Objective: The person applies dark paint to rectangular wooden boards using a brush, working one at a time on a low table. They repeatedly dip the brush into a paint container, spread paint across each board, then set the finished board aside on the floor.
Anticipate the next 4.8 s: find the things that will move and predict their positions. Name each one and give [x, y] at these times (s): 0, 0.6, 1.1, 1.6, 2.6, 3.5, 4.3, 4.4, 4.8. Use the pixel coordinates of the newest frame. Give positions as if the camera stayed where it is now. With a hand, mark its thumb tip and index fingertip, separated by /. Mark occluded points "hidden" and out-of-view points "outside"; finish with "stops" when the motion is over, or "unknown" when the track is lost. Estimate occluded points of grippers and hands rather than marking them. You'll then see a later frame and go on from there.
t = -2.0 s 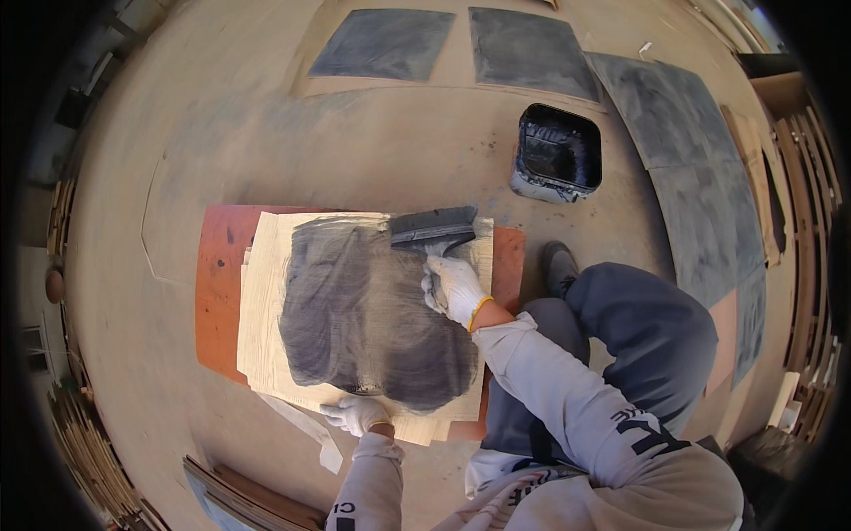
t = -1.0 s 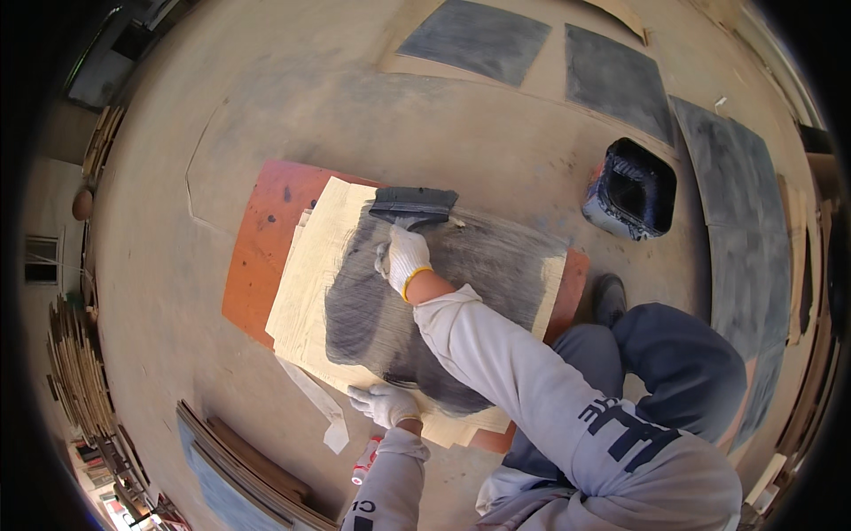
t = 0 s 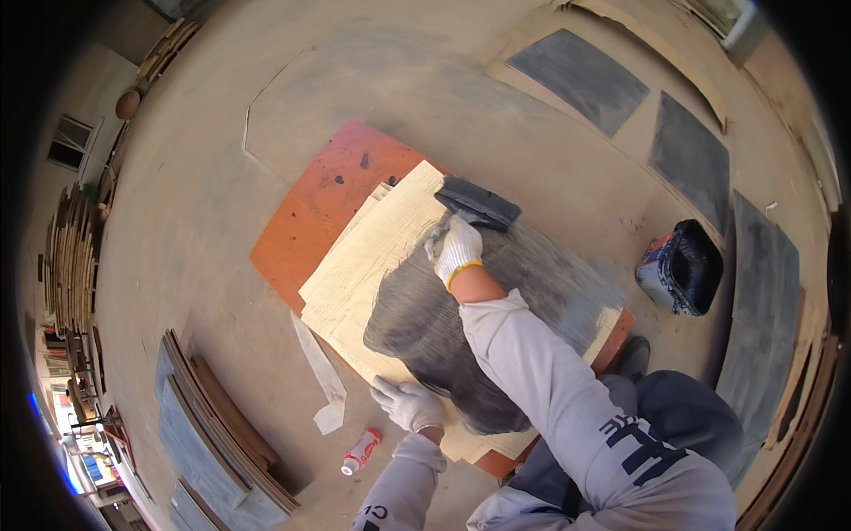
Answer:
wide paint brush: [472, 212] [463, 270] [441, 236] [433, 237] [385, 302] [397, 318] [418, 332] [390, 330] [380, 321]
thin wooden board with dark paint: [473, 316] [470, 309] [464, 310] [462, 318] [470, 322] [466, 330] [475, 345] stops
left hand: [401, 383]/[374, 379] [408, 383]/[380, 378] [413, 379]/[383, 374] [412, 381]/[381, 375] [417, 374]/[391, 362] [416, 372]/[391, 363] [459, 440]/[437, 429] [465, 442]/[443, 431] [467, 432]/[446, 425]
right hand: [453, 214]/[448, 219] [477, 294]/[487, 287] [462, 251]/[461, 236] [454, 241]/[460, 231] [402, 311]/[412, 301] [420, 327]/[418, 308] [438, 307]/[419, 318] [409, 302]/[391, 310] [399, 300]/[379, 309]

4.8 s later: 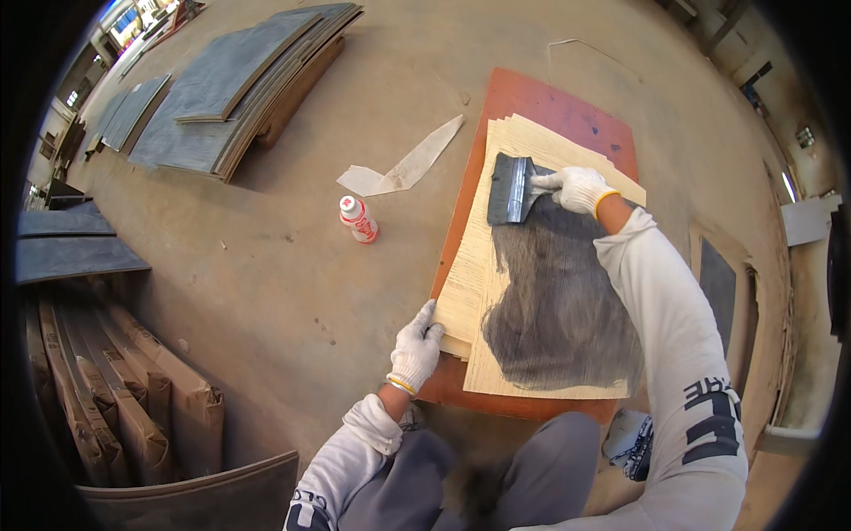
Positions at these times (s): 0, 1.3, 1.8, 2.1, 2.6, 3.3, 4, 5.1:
wide paint brush: [523, 189] [503, 316] [544, 269] [514, 325] [499, 360] [586, 328] [539, 372] [582, 363]
left hand: [436, 327]/[428, 303] [433, 328]/[425, 305] [430, 327]/[427, 315] [404, 340]/[405, 329] [410, 334]/[410, 322] [413, 322]/[406, 304] [439, 322]/[426, 297] [436, 319]/[423, 294]
right hand: [555, 198]/[534, 185] [547, 316]/[528, 302] [568, 296]/[554, 276] [554, 342]/[530, 325] [543, 375]/[521, 354] [630, 310]/[628, 306] [553, 339]/[555, 327] [590, 345]/[588, 331]

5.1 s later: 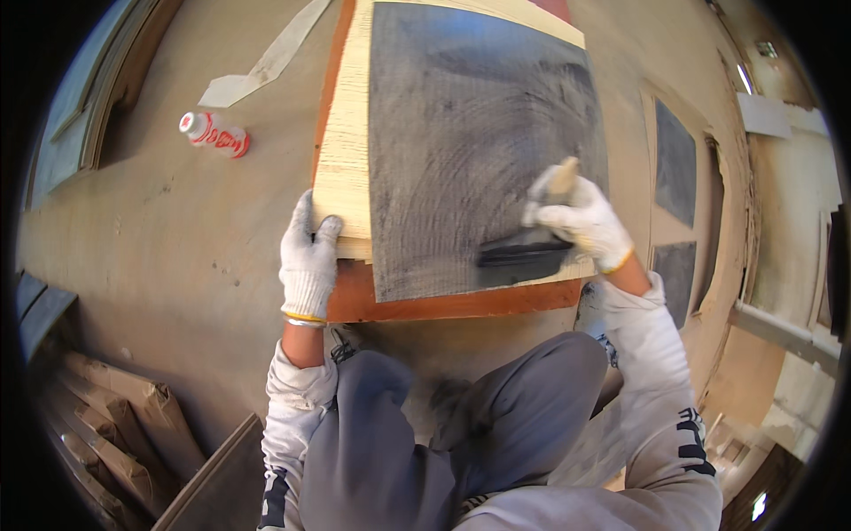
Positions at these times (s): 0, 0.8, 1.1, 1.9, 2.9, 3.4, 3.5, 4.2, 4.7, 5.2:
wide paint brush: [535, 242] [593, 249] [587, 247] [592, 237] [597, 232] [646, 234] [668, 233] [655, 452] [632, 491] outside
thin wooden board with dark paint: [484, 146] [484, 146] [484, 146] [484, 146] [484, 146] [484, 146] [484, 146] [482, 138] [545, 100] [660, 350]
left hand: [333, 217]/[313, 191] [323, 216]/[306, 192] [311, 219]/[294, 197] [315, 220]/[298, 199] [314, 220]/[299, 196] [307, 223]/[302, 215] [302, 244]/[301, 256] [325, 175]/[363, 196] [472, 60]/[471, 66] [673, 356]/[658, 345]
right hand: [541, 217]/[536, 197] [605, 221]/[603, 206] [581, 219]/[578, 203] [600, 209]/[596, 196] [600, 200]/[597, 186] [669, 224]/[667, 214] [694, 250]/[689, 237] [654, 505]/[658, 486] [622, 522]/[622, 511] outside

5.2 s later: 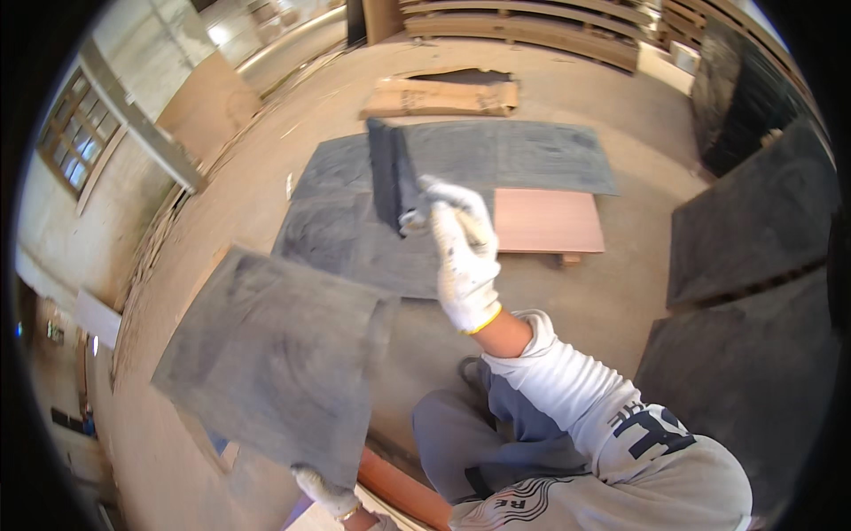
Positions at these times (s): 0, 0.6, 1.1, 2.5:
wide paint brush: [403, 183] [626, 160] [661, 188] [659, 200]
thin wooden board with dark paint: [282, 356] [544, 254] [564, 267] [552, 251]
left hand: [298, 471]/[299, 446] [536, 319]/[551, 317] [600, 341]/[616, 349] [610, 310]/[618, 308]
right hand: [439, 207]/[433, 190] [679, 184]/[669, 173] [719, 212]/[707, 201] [717, 223]/[701, 211]

